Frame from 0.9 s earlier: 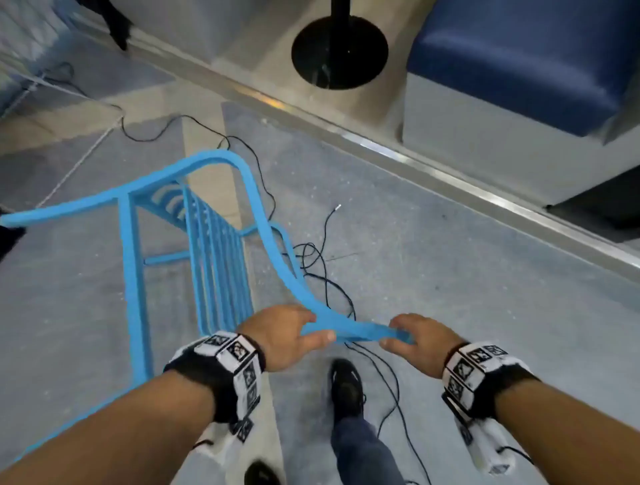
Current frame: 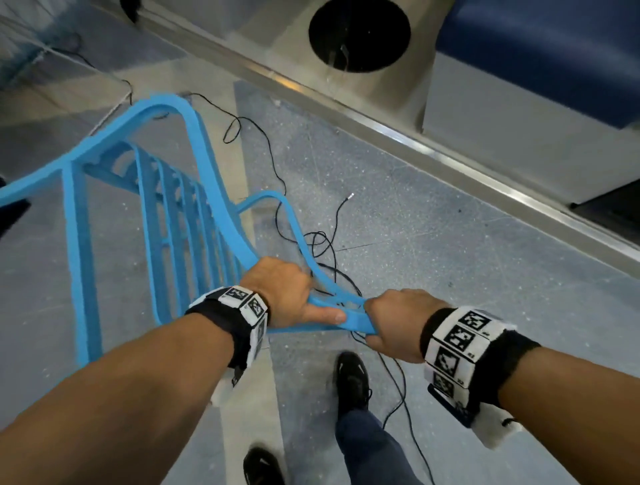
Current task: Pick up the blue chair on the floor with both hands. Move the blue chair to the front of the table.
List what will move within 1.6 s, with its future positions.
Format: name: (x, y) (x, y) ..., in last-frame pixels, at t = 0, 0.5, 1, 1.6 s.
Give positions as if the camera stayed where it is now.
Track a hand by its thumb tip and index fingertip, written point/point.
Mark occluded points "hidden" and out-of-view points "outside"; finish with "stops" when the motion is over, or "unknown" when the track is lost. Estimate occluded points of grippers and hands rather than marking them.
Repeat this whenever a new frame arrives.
blue slatted chair: (182, 245) outside outside outside
left hand: (344, 318)/(295, 302) outside unknown
right hand: (364, 334)/(369, 321) outside outside outside

